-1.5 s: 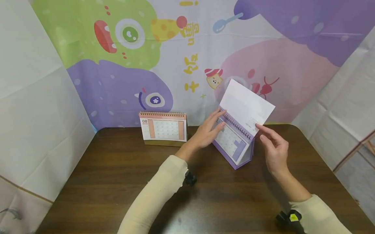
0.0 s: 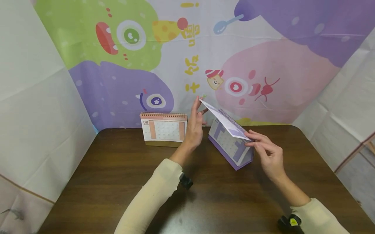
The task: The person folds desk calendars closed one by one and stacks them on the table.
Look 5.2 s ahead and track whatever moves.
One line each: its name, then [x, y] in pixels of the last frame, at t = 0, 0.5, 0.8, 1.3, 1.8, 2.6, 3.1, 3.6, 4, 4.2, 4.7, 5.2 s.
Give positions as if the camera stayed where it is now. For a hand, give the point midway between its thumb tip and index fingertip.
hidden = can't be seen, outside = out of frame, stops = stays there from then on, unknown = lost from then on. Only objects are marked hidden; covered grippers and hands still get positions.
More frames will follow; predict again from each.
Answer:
left hand: [197, 105] [195, 112] [196, 117] [205, 125] [208, 125] [218, 117] [226, 122] [228, 123] stops
right hand: [245, 143] [247, 146] [248, 147] [247, 148] [246, 149] [257, 142] [255, 145] [253, 147] [254, 148] [254, 147] [256, 145] [258, 144]

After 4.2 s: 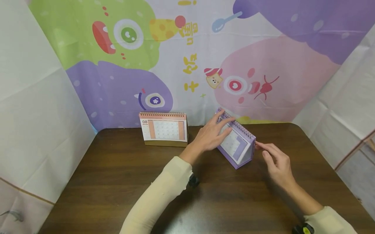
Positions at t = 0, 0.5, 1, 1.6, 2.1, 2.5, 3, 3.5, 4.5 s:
left hand: [229, 123] [229, 124] [229, 124] [228, 125] [227, 125] [227, 125] [228, 125] [229, 124] [208, 106]
right hand: [254, 146] [255, 144] [258, 143] [258, 141] [259, 136] [262, 129] [257, 127] [257, 127] [250, 129]

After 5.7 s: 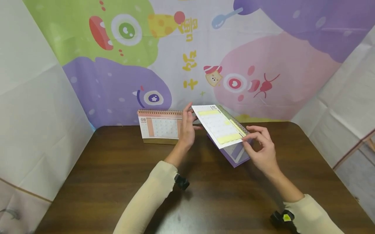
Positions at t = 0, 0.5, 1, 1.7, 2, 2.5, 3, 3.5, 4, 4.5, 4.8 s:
left hand: [189, 106] [194, 113] [199, 116] [203, 120] [205, 119] [209, 121] [213, 120] [218, 119] [221, 119] [226, 119] [228, 119]
right hand: [239, 141] [239, 143] [238, 142] [238, 140] [239, 140] [241, 138] [247, 137] [251, 137] [253, 142] [252, 147] [251, 147]

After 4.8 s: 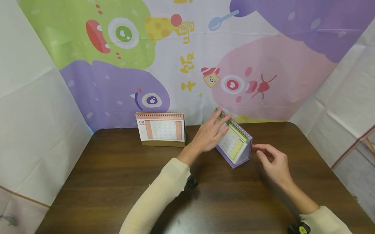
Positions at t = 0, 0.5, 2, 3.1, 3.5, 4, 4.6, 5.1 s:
left hand: [226, 120] [227, 122] [227, 123] [227, 122] [223, 118] [213, 111] [200, 107] [197, 110]
right hand: [250, 147] [250, 145] [256, 137] [254, 128] [251, 129] [247, 132] [242, 137] [241, 140]

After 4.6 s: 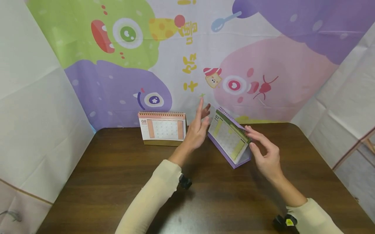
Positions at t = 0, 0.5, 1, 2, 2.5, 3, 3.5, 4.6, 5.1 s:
left hand: [203, 107] [199, 110] [196, 117] [202, 129] [204, 127] [206, 119] [205, 117] [210, 118] [210, 118]
right hand: [243, 137] [242, 140] [241, 142] [241, 141] [242, 138] [251, 135] [247, 137] stops

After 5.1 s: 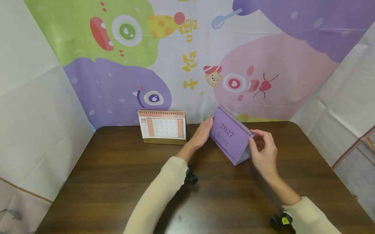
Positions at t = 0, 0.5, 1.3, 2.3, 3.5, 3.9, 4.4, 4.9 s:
left hand: [210, 117] [208, 121] [206, 127] [204, 124] [202, 131] [199, 122] stops
right hand: [246, 134] [249, 131] [251, 127] [253, 126] [251, 120] stops

